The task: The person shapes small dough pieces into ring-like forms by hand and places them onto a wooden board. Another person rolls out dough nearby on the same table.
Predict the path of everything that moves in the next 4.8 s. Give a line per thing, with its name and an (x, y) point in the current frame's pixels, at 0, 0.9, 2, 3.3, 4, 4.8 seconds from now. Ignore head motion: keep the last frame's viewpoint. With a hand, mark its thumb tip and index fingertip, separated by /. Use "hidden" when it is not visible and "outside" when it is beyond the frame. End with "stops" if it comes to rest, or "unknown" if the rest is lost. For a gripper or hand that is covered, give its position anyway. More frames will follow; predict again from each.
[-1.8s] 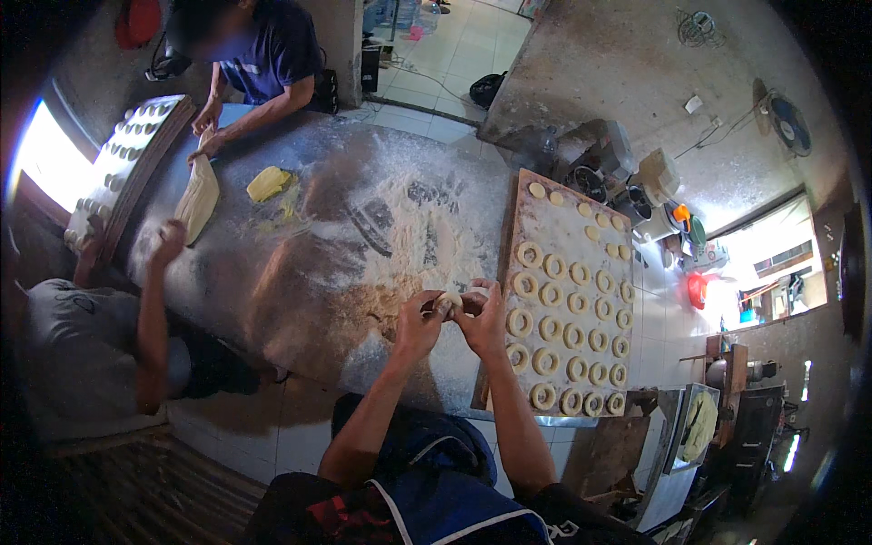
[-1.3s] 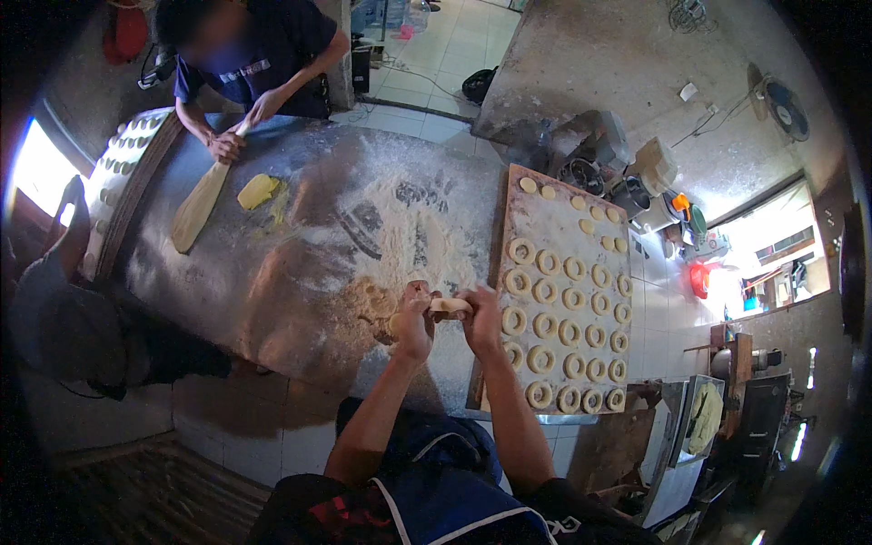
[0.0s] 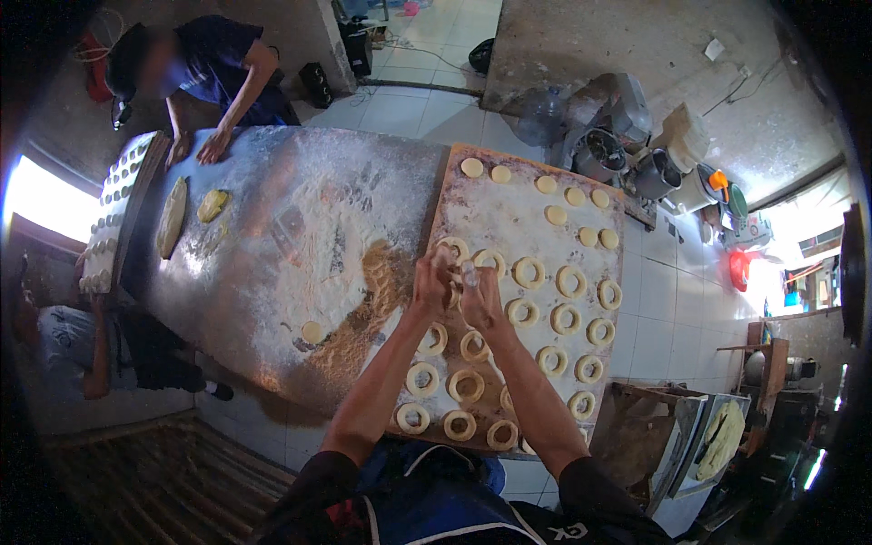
dough piece: (456, 277) (458, 212) stops
dough piece: (312, 331) (312, 331) (346, 320) (464, 286) (511, 218) hidden
left hand: (444, 255)/(449, 253) (426, 228)/(420, 215) (346, 321)/(355, 312) (440, 263)/(457, 269) (486, 201)/(486, 200) (538, 215)/(533, 197)
right hand: (457, 268)/(454, 276) (459, 265)/(468, 243) (353, 324)/(372, 302) (470, 277)/(465, 298) (515, 231)/(520, 224) (582, 242)/(588, 233)

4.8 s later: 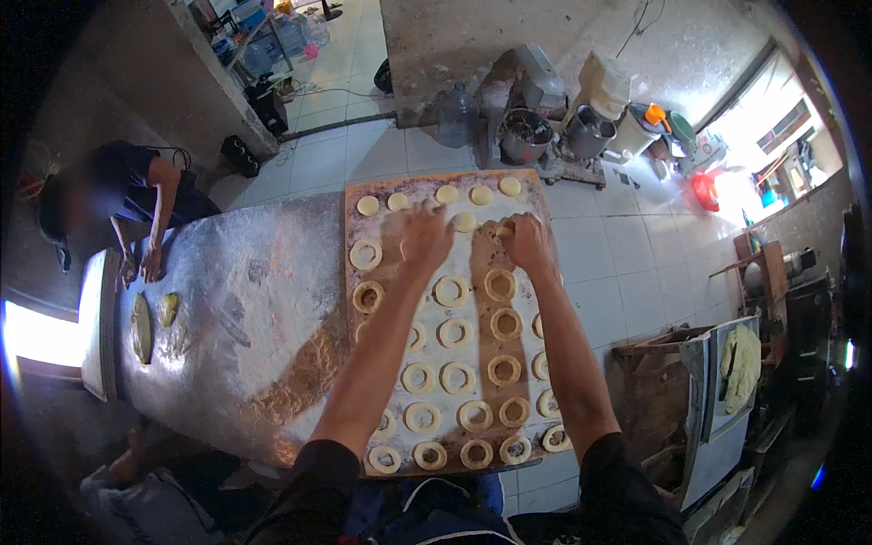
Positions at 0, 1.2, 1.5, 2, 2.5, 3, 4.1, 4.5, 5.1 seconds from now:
dough piece: (465, 222) (283, 408) (274, 416) (295, 399) (344, 377) (427, 316) (456, 252) stops
dough piece: (504, 230) (310, 371) (310, 371) (310, 371) (310, 371) (310, 371) (310, 371) (290, 422) (287, 393)
dough piece: (530, 225) (530, 225) (530, 225) (530, 225) (530, 225) (530, 225) (464, 264) (297, 364) hidden
left hand: (450, 227)/(440, 211) (288, 408)/(288, 396) (276, 412)/(272, 393) (280, 390)/(291, 390) (327, 356)/(346, 359) (401, 289)/(415, 290) (361, 377)/(350, 368) (286, 418)/(280, 412) (274, 394)/(272, 383)
right hand: (507, 236)/(511, 225) (290, 409)/(291, 387) (283, 412)/(279, 388) (308, 381)/(318, 395) (342, 361)/(357, 374) (430, 302)/(432, 314) (453, 271)/(454, 259) (301, 354)/(302, 346) (283, 405)/(280, 379)

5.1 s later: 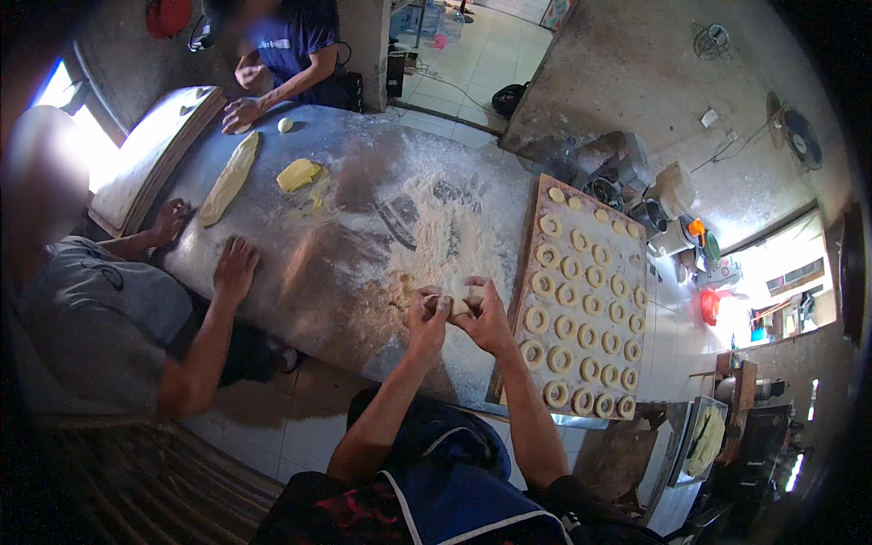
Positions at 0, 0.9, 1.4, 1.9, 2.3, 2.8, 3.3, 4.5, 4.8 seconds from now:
dough piece: (451, 305) (501, 306) (560, 294) (610, 281) (611, 263) (620, 261) stops
dough piece: hidden hidden (481, 294) (481, 294) (481, 294) (483, 298) (485, 302) (489, 306) (543, 302)
left hand: (447, 299)/(444, 289) (485, 285)/(489, 296) (558, 276)/(555, 277) (604, 256)/(597, 262) (610, 245)/(605, 238) (486, 288)/(480, 276) (478, 305)/(471, 299) (465, 285)/(471, 302) (521, 283)/(524, 293)
right hand: (458, 312)/(466, 286) (520, 293)/(501, 305) (575, 284)/(561, 303) (622, 269)/(612, 276) (623, 274)/(634, 264) (602, 306)/(602, 294) (494, 312)/(495, 298) (492, 294)/(478, 314) (537, 294)/(528, 313)

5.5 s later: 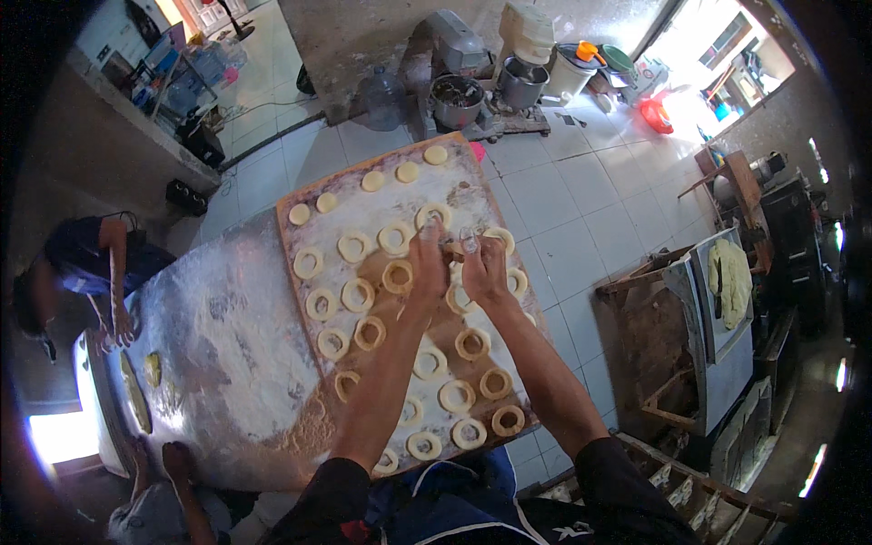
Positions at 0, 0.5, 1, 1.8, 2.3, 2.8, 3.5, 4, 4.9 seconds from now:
dough piece: (452, 248) (469, 200) (458, 208) stops
dough piece: (407, 172) (407, 172) (391, 169) (266, 424) (267, 431) (265, 438) (321, 385) (405, 285) (453, 165)
dough piece: (435, 155) (435, 155) (431, 158) (292, 377) (278, 402) (265, 427) stops
left hand: (430, 226)/(443, 233) (451, 186)/(441, 182) (416, 177)/(400, 166) (273, 419)/(260, 411) (273, 422)/(266, 414) (261, 425)/(258, 414) (307, 361)/(326, 362) (388, 266)/(397, 259) (431, 156)/(419, 147)
right hand: (459, 234)/(465, 253) (493, 205)/(503, 190) (440, 165)/(437, 150) (291, 369)/(292, 363) (281, 426)/(275, 396) (276, 400)/(282, 422) (323, 367)/(332, 371) (406, 279)/(412, 287) (467, 169)/(482, 154)

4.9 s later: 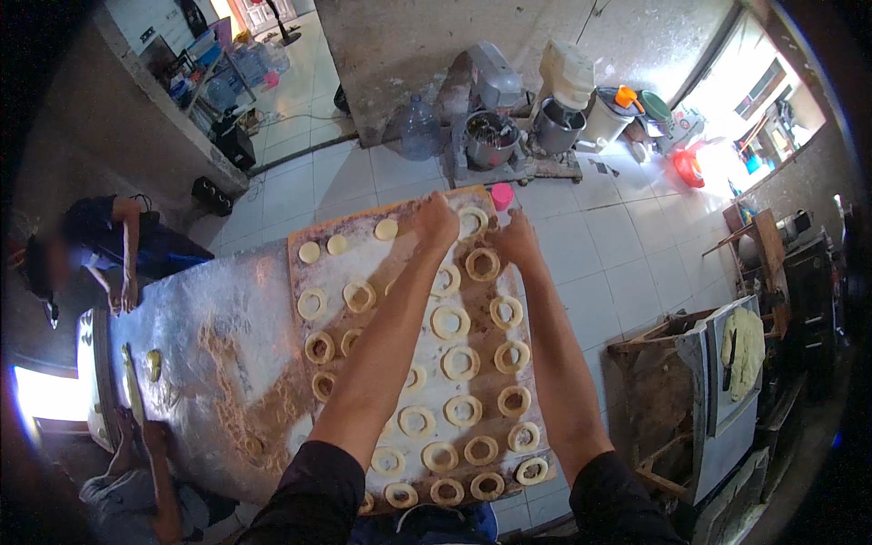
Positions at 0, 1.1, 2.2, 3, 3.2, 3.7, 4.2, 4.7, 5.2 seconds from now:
dough piece: (386, 229) (299, 352) (244, 451) (297, 421) (327, 410) (376, 357) (415, 302) (425, 229) (419, 234)
dough piece: (337, 244) (260, 430) hidden (258, 439) stops
left hand: (451, 208)/(440, 195) (273, 416)/(268, 409) (253, 451)/(237, 438) (281, 412)/(298, 412) (297, 394)/(314, 389) (351, 340)/(368, 326) (391, 277)/(409, 280) (408, 212)/(393, 206) (383, 279)/(365, 262)
right hand: (486, 226)/(504, 211) (315, 350)/(310, 338) (257, 430)/(261, 428) (303, 408)/(315, 415) (339, 389)/(341, 391) (384, 348)/(391, 354) (414, 287)/(422, 302) (441, 243)/(460, 219) (461, 393)/(460, 368)

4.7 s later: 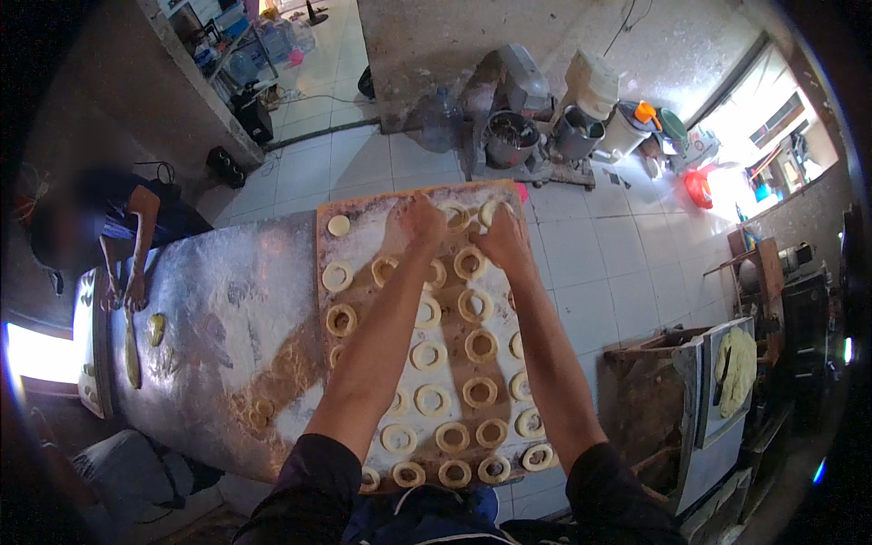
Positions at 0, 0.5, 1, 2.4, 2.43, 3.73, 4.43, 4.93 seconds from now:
dough piece: (256, 418) (256, 418) (259, 420) (292, 424) (294, 422) (414, 289) (414, 226) (414, 224)
left hand: (438, 198)/(424, 191) (413, 258)/(397, 240) (272, 424)/(258, 418) (277, 422)/(284, 421) (275, 420)/(286, 419) (393, 264)/(403, 269) (402, 219)/(392, 208) (342, 224)/(326, 205)
right hand: (471, 229)/(491, 208) (481, 373)/(482, 349) (384, 429)/(381, 420) (295, 419)/(307, 420) (298, 416)/(312, 419) (414, 269)/(424, 292) (441, 267)/(457, 242) (491, 381)/(493, 362)

